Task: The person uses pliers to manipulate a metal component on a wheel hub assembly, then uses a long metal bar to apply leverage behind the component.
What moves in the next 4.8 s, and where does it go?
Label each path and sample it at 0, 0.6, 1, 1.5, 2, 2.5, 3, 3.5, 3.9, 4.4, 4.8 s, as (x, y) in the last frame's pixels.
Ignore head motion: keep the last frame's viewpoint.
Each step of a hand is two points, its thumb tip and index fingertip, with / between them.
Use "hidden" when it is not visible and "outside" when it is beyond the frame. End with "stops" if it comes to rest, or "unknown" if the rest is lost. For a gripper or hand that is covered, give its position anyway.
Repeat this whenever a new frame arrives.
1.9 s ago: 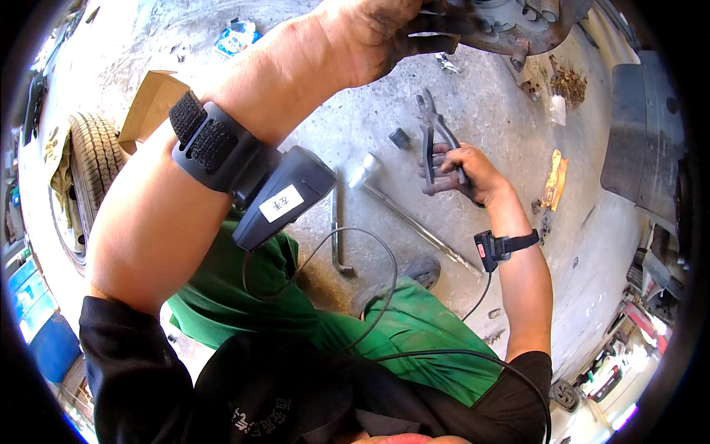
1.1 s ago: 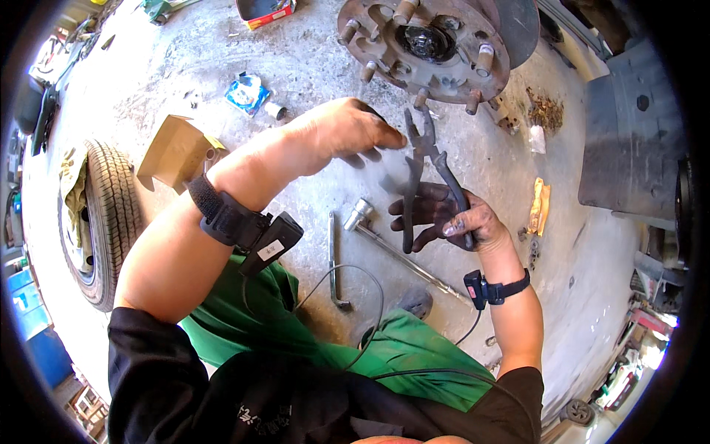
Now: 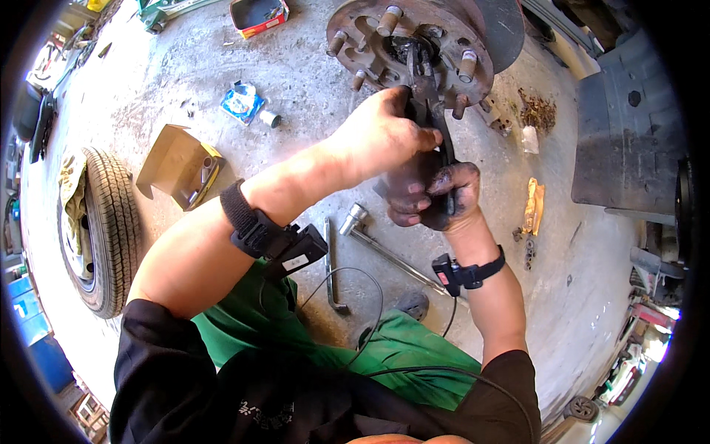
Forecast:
dark-handled pliers: (428, 117) (393, 121) (380, 116) (439, 112) (409, 117) (419, 120) (415, 131) (408, 151) (418, 137) (416, 107) (415, 104)
left hand: (446, 132)/(434, 121) (403, 123)/(405, 114) (390, 119)/(400, 101) (428, 138)/(439, 115) (403, 137)/(417, 117) (406, 157)/(409, 146) (410, 147)/(415, 120) (390, 105)/(391, 89) (342, 96)/(354, 67) (386, 104)/(385, 97) (414, 106)/(404, 115)
right hand: (452, 185)/(407, 171) (397, 182)/(360, 154) (361, 178)/(334, 152) (470, 189)/(420, 167) (421, 194)/(375, 161) (442, 204)/(376, 170) (424, 209)/(379, 165) (422, 216)/(393, 173) (431, 212)/(393, 165) (418, 160)/(375, 140) (435, 149)/(376, 142)

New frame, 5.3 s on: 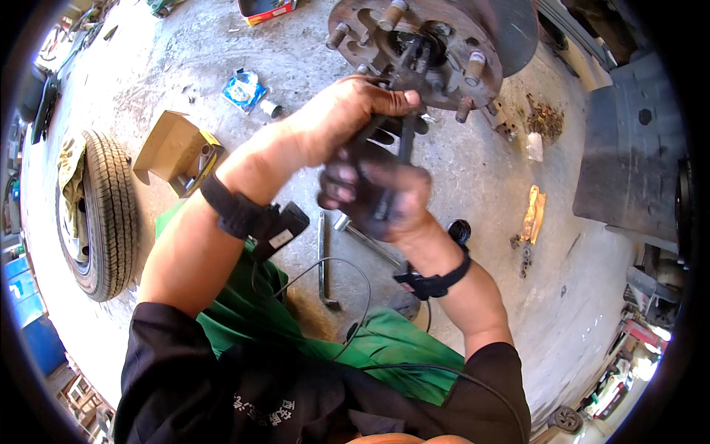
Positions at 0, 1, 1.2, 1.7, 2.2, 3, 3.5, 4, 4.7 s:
dark-handled pliers: (395, 113) (428, 116) (415, 123) (442, 121) (416, 123) (437, 135) (476, 118) (496, 123) (501, 116)
left hand: (410, 102)/(410, 107) (416, 145)/(431, 131) (412, 143)/(428, 131) (429, 154)/(448, 138) (417, 141)/(431, 135) (440, 172)/(443, 171) (402, 113)/(405, 99) (425, 123)/(422, 77) (423, 129)/(410, 75)
right hand: (381, 157)/(342, 153) (466, 191)/(409, 179) (434, 203)/(385, 178) (478, 195)/(432, 181) (439, 205)/(394, 178) (449, 216)/(403, 171) (446, 185)/(452, 164) (454, 177)/(475, 158) (467, 163)/(488, 147)

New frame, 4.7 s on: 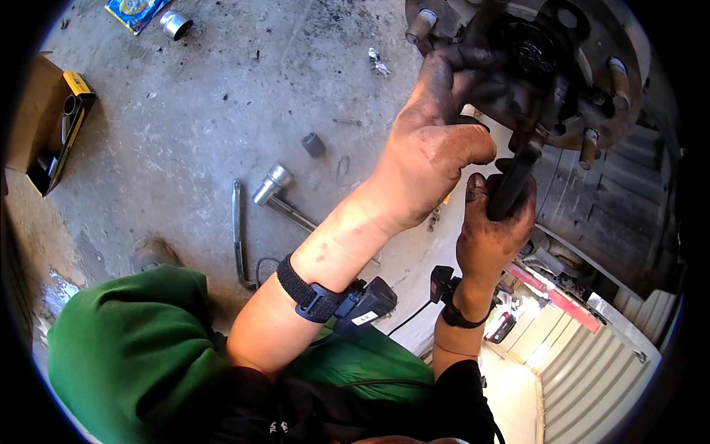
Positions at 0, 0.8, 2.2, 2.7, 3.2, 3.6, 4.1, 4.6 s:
dark-handled pliers: (532, 150) (554, 170) (507, 137) (526, 156) (510, 140) (510, 158) (498, 127) (484, 113)
left hand: (490, 156)/(500, 79) (481, 150)/(504, 110) (484, 141)/(500, 106) (479, 137)/(489, 63) (478, 143)/(494, 58) (469, 160)/(482, 98) (493, 161)/(498, 127) (469, 143)/(463, 113)
right hand: (477, 176)/(502, 166) (481, 184)/(509, 170) (462, 173)/(487, 160) (469, 181)/(498, 171) (456, 175)/(471, 159) (482, 223)/(449, 173) (490, 198)/(447, 127) (474, 194)/(430, 149)

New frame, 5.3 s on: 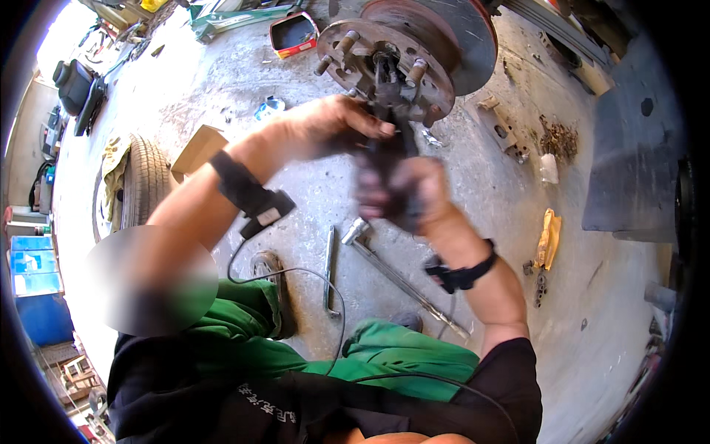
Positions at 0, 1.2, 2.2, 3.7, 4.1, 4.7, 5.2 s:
dark-handled pliers: (390, 122) (366, 127) (370, 121) (360, 113) (364, 115) (356, 113) (349, 114)
L-shaped metal bar: (330, 273) (330, 273) (402, 214) (407, 151) (406, 155) (391, 164) (396, 156)
left hand: (393, 124)/(402, 128) (387, 108)/(398, 139) (366, 118)/(397, 149) (343, 85)/(366, 147) (385, 171)/(337, 132) (367, 151)/(347, 145) (336, 113)/(330, 135)
right hand: (403, 172)/(364, 162) (347, 242)/(338, 231) (390, 217)/(399, 221) (424, 182)/(421, 211) (422, 179)/(412, 207) (415, 193)/(414, 220) (412, 195)/(413, 221)

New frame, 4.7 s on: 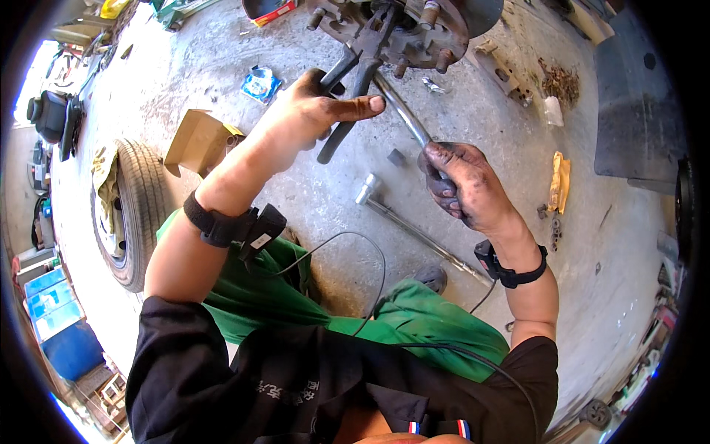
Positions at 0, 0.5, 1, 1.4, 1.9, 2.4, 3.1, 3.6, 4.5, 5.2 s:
dark-handled pliers: (357, 67) (351, 68) (352, 61) (362, 58) (368, 60) (381, 59) (385, 64) (382, 67) (400, 87) (433, 76)
L-shaped metal bar: (406, 117) (411, 108) (392, 146) (436, 125) (441, 126) (447, 128) stops
left hand: (377, 106)/(351, 102) (337, 69)/(333, 93) (335, 60)/(333, 85) (347, 58)/(345, 83) (347, 62)/(351, 87) (358, 68)/(356, 87) (365, 72)/(365, 93) (368, 80)/(357, 90) (397, 125)/(399, 121) (424, 156)/(443, 138)
right hand: (434, 145)/(436, 174) (432, 147)/(436, 175) (419, 169)/(434, 170) (449, 150)/(461, 147) (362, 110)/(361, 109) (388, 95)/(373, 94) (383, 105)/(344, 104) (372, 110)/(335, 106) (398, 140)/(360, 126) (462, 133)/(415, 130)

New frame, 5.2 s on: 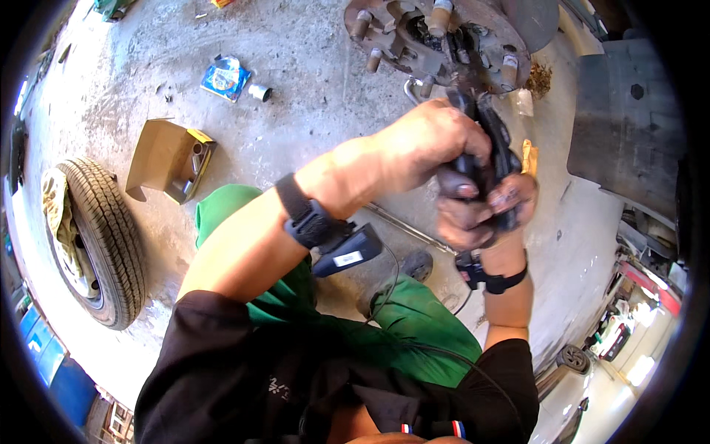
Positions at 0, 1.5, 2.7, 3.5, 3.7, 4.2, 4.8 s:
dark-handled pliers: (477, 117) (411, 106) (380, 91) (369, 80) (371, 94) (366, 84) (344, 76)
L-shaped metal bar: (410, 91) (410, 91) (410, 91) (410, 91) (410, 91) (410, 91) (425, 113)
left hand: (453, 187)/(472, 171) (390, 156)/(398, 126) (366, 193)/(355, 115) (357, 176)/(324, 133) (355, 182)/(318, 138) (337, 172)/(304, 145) (325, 175)/(295, 149)
right hand: (512, 192)/(471, 184) (424, 197)/(363, 174) (352, 184)/(321, 165) (341, 158)/(306, 149) (380, 108)/(355, 97) (354, 38)/(358, 54) (425, 130)/(427, 115)

